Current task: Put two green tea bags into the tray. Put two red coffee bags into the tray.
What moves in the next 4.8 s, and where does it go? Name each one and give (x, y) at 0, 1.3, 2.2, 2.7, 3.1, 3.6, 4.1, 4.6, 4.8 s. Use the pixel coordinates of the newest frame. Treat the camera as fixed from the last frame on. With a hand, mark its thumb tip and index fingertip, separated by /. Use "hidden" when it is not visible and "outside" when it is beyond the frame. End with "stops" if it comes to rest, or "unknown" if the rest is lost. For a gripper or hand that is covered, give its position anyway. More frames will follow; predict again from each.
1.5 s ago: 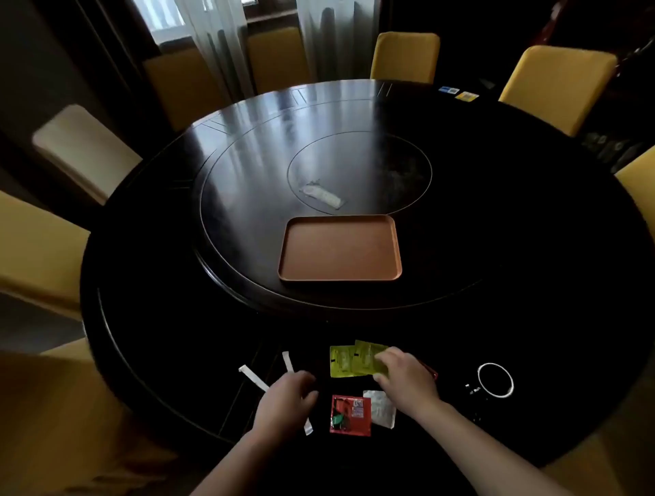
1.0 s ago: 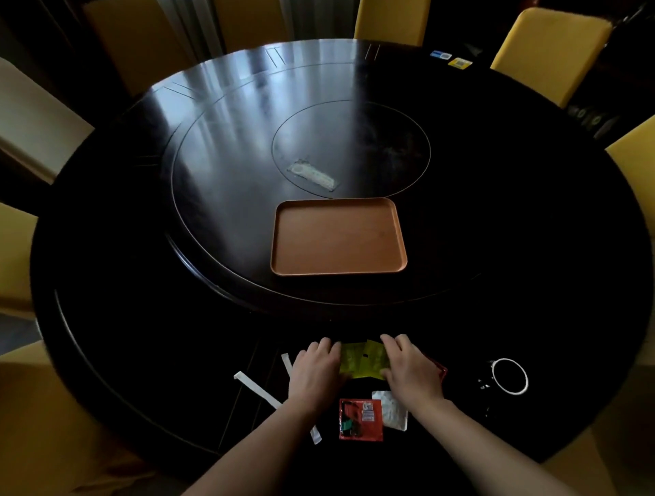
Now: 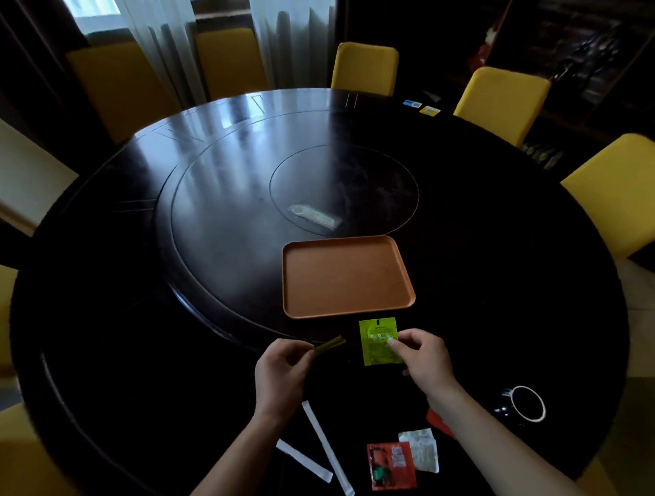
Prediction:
green tea bag: (329, 346) (314, 269) (308, 266) (305, 260) stops
green tea bag: (380, 341) (347, 272) (345, 271) (335, 264) (329, 259) stops
left hand: (312, 350)/(313, 347) (321, 290)/(318, 286) (313, 287)/(311, 282) (309, 280)/(307, 279) (307, 273)/(305, 271) (308, 275)/(305, 271) (308, 281)/(303, 268) (335, 355)/(339, 340) (375, 416)/(376, 397)
right hand: (389, 339)/(389, 341) (351, 283)/(350, 271) (357, 272)/(364, 264) (336, 274)/(338, 260) (328, 266)/(331, 253) (325, 264)/(328, 251) (331, 265)/(334, 255) (385, 329)/(386, 323) (417, 387)/(416, 379)

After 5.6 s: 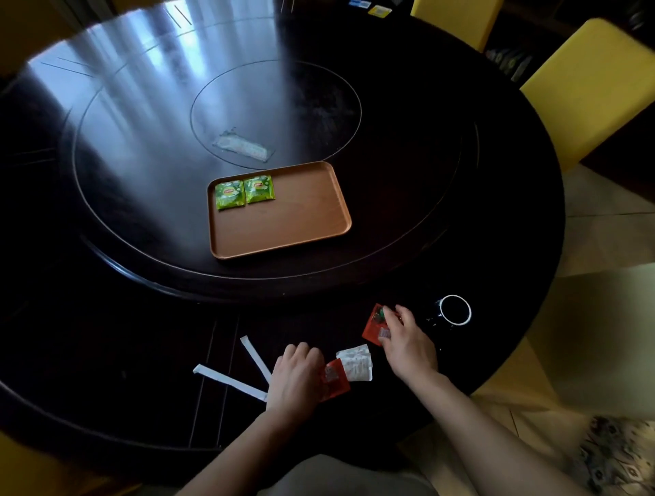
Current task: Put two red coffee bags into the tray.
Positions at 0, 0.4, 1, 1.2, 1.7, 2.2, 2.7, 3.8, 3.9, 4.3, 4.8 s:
red coffee bag: (333, 379) (313, 354) (250, 269) (237, 231) (240, 220) (246, 227) (247, 229) (234, 222) stops
red coffee bag: (378, 325) (369, 321) (300, 252) (286, 226) (280, 216) (279, 215) (279, 216) (270, 216) (269, 216) (264, 212) (261, 212)
left hand: (336, 381)/(320, 371) (302, 352)/(298, 351) (238, 262)/(236, 265) (225, 226)/(225, 228) (240, 232)/(238, 235) (243, 241)/(242, 228) (244, 240)/(242, 235) (240, 240)/(240, 233) (239, 237)/(240, 232) (238, 243)/(241, 232) (238, 247)/(241, 231)
right hand: (382, 337)/(389, 306) (378, 315)/(382, 313) (314, 246)/(316, 246) (300, 220)/(302, 219) (295, 227)/(287, 220) (298, 225)/(288, 216) (283, 224)/(286, 212) (272, 225)/(279, 214) (270, 224)/(277, 215) (265, 220)/(271, 208) (261, 220)/(268, 209)

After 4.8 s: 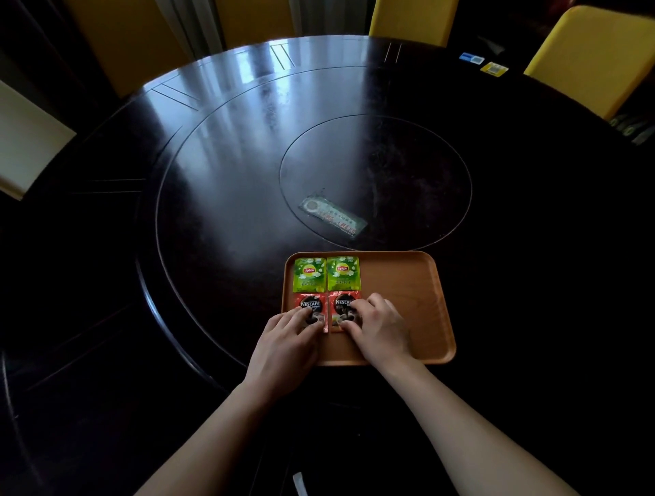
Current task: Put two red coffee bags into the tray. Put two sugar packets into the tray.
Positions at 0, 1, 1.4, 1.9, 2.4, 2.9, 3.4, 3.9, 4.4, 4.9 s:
white and brown sugar packet: outside outside outside outside outside outside outside (335, 408) (320, 348) (314, 349)
white and brown sugar packet: outside outside outside outside outside outside outside (421, 480) (402, 384) (362, 340)
left hand: (310, 350)/(316, 326) (327, 416)/(333, 394) outside outside outside outside outside (335, 411)/(331, 406) (315, 365)/(317, 354) (306, 374)/(310, 359)
right hand: (342, 320)/(352, 305) (394, 390)/(395, 377) outside outside outside outside outside (434, 485)/(435, 490) (415, 391)/(417, 392) (378, 344)/(379, 344)

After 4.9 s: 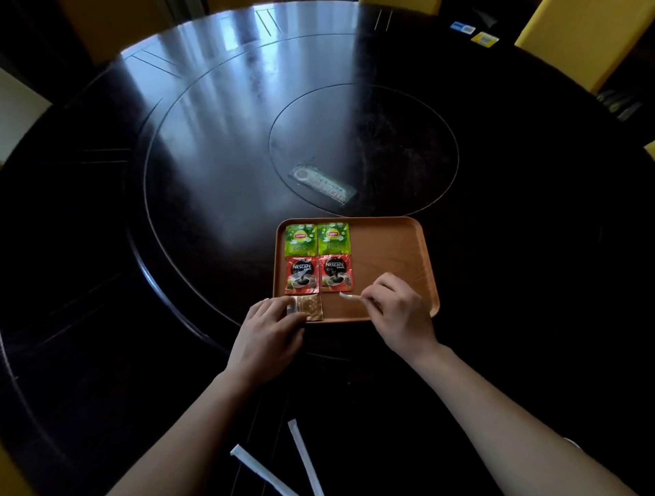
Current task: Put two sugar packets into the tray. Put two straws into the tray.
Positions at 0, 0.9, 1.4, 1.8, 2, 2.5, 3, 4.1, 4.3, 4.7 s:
white and brown sugar packet: (352, 297) (368, 305) (341, 306) stops
left hand: (299, 330)/(302, 317) (296, 316)/(292, 293) (311, 311)/(306, 287) (307, 306)/(303, 282) (310, 305)/(307, 286) (309, 304)/(308, 283) (300, 324)/(299, 307) (248, 443)/(235, 467) (265, 458)/outside (261, 468)/(258, 492)
right hand: (367, 300)/(368, 300) (378, 309)/(381, 296) (351, 305)/(351, 294) (348, 289)/(350, 272) (338, 281)/(334, 268) (342, 275)/(336, 269) (335, 308)/(336, 305) (310, 442)/(321, 445) (297, 467)/(320, 462) (316, 468)/(322, 470)

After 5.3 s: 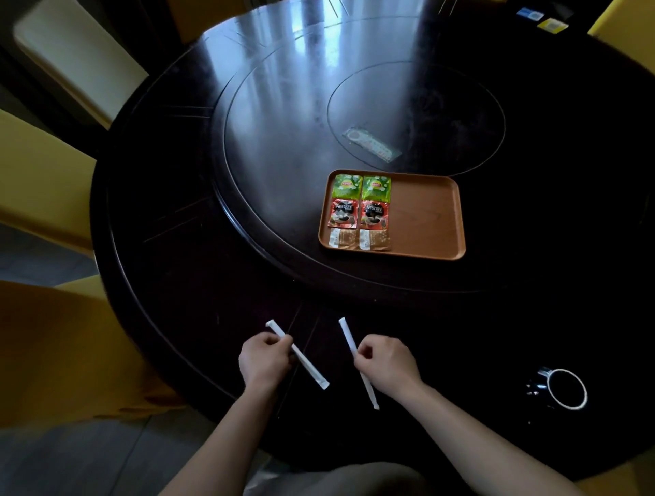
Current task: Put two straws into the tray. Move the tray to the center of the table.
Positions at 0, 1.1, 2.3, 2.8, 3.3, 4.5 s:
paper-wrapped straw: (298, 354) (399, 222) (409, 218) stops
paper-wrapped straw: (359, 363) (436, 226) (428, 222) stops
left hand: (287, 339)/(291, 347) (406, 203)/(406, 194) (412, 228)/(412, 209) (365, 219)/(361, 218) (325, 229)/(316, 228) (325, 231)/(328, 229)
right hand: (357, 354)/(359, 361) (442, 210)/(441, 216) (426, 221)/(429, 216) (446, 234)/(447, 231) (465, 260)/(465, 259) (464, 239)/(464, 245)

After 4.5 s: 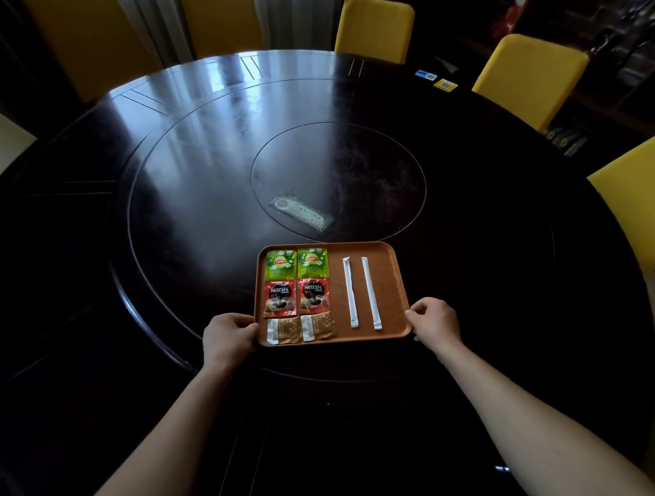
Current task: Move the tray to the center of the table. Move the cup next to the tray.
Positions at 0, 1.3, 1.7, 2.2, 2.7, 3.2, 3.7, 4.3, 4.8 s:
brown rectangular tray: (333, 292) (340, 206) (341, 203) (340, 200) (339, 182) (336, 171) (336, 169) (338, 168) (338, 173)
left hand: (260, 326)/(263, 324) (277, 225)/(282, 224) (291, 225)/(285, 220) (303, 237)/(281, 220) (304, 215)/(285, 200) (305, 203)/(285, 189) (303, 201)/(285, 186) (310, 217)/(293, 194) (367, 337)/(362, 309)
right hand: (409, 310)/(410, 317) (403, 225)/(401, 229) (393, 225)/(402, 225) (377, 236)/(395, 226) (373, 214)/(390, 205) (372, 200)/(386, 194) (371, 199)/(386, 192) (374, 201)/(392, 193) (396, 302)/(402, 291)

